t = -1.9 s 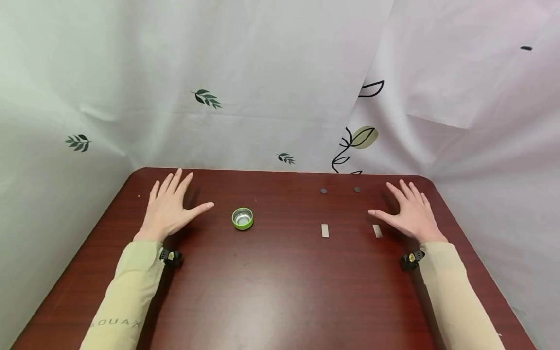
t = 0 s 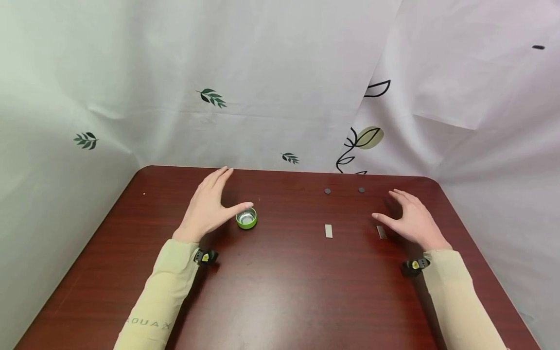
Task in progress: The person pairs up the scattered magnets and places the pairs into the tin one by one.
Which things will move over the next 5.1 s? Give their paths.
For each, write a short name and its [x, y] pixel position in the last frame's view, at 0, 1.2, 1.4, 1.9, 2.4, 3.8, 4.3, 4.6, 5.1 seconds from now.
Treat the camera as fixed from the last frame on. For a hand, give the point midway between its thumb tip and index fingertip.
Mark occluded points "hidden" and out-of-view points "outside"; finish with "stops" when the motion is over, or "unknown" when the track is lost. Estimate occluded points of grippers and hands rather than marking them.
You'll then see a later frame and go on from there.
rectangular silver magnet: [382, 231] [382, 231] [382, 231] [382, 231] [382, 231] [381, 231] [375, 231] [368, 229] [363, 230]
left hand: [235, 187] [294, 208] [303, 213] [318, 220] [329, 222] [330, 232] stops
right hand: [382, 204] [385, 210] [385, 211] [384, 213] [384, 216] [381, 232] [374, 232] [367, 230] [360, 230]

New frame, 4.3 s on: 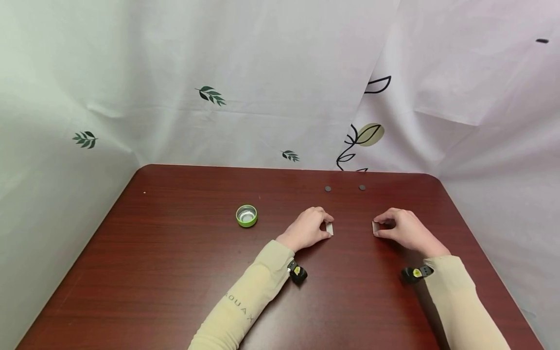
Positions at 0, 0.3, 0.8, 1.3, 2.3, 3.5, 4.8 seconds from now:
rectangular silver magnet: [330, 228] [329, 228] [329, 227] [330, 225] [338, 228] [341, 239] hidden
rectangular silver magnet: [375, 228] [369, 227] [363, 227] [356, 227] [347, 227] [344, 231] hidden
left hand: [330, 229] [330, 228] [330, 228] [328, 227] [335, 230] [335, 244] [335, 230]
right hand: [375, 230] [368, 228] [361, 228] [354, 228] [344, 228] [345, 232] [336, 226]

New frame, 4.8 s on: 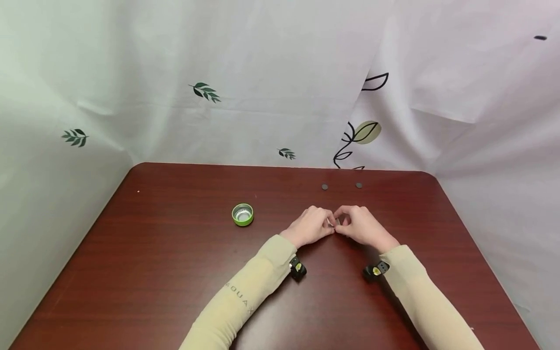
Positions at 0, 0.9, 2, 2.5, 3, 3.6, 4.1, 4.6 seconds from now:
left hand: [332, 229] [329, 227] [313, 218] [288, 209] [265, 204] [240, 208] [240, 211] [239, 213]

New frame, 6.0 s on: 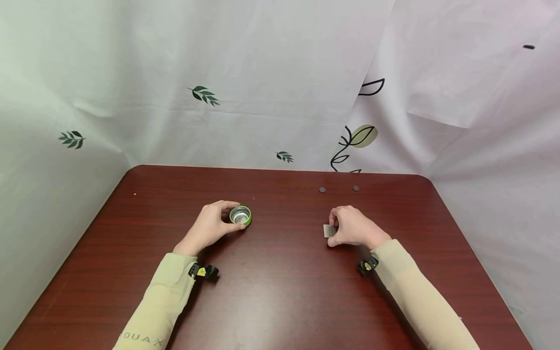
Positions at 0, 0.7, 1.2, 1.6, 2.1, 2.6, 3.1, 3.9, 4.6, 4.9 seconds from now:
small green round tin: [241, 217] [250, 217] [262, 221] [273, 225] [281, 228] stops
rectangular silver magnet: [326, 230] [328, 229] [327, 228] [326, 227] [322, 223] [313, 219] [303, 217] [292, 220] [284, 224] [281, 226]
rectangular silver magnet: [333, 230] [334, 229] [334, 229] [333, 227] [330, 224] [320, 220] [310, 218] [300, 221] [291, 224] [288, 225]
left hand: [237, 218] [248, 218] [260, 222] [271, 226] [279, 229] stops
right hand: [330, 236] [330, 234] [330, 233] [329, 232] [326, 228] [316, 223] [305, 222] [294, 224] [284, 228] [281, 230]

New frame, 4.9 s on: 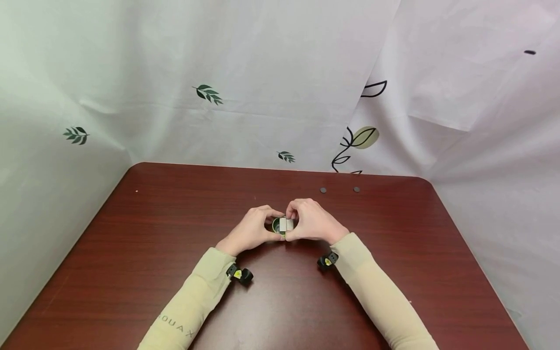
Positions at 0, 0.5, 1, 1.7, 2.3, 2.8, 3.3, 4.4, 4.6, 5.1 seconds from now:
left hand: [281, 229] [281, 230] [281, 229] [281, 229] [280, 229] [279, 229] [280, 220] [329, 211] [334, 200] [337, 170]
right hand: [282, 230] [280, 228] [283, 223] [284, 223] [289, 215] [304, 210] [326, 201] [356, 196] [361, 193] [369, 180]

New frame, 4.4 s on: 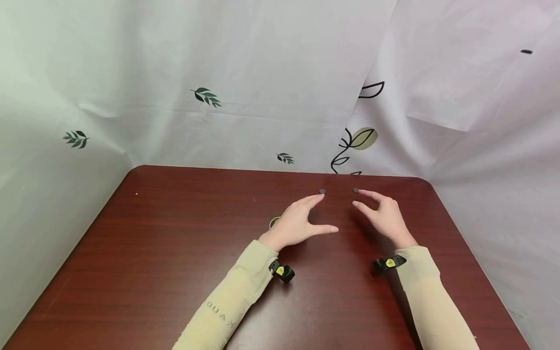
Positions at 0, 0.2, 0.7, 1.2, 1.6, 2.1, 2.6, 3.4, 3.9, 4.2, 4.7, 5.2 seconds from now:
round dark magnet: [322, 191] [322, 191] [322, 191] [322, 191] [324, 192] [327, 195] [328, 199] [328, 213] [330, 220] stops
round dark magnet: [356, 190] [356, 190] [356, 190] [356, 190] [357, 189] [357, 189] [357, 195] [356, 206] [353, 214] [351, 217] [348, 221] [343, 222]
left hand: [328, 212] [332, 201] [336, 171] [327, 188] [324, 191] [327, 197] [327, 200] [327, 215] [331, 222] stops
right hand: [355, 196] [360, 193] [368, 181] [361, 180] [355, 188] [355, 190] [355, 195] [354, 207] [352, 215] [350, 220] [346, 224] [342, 225]

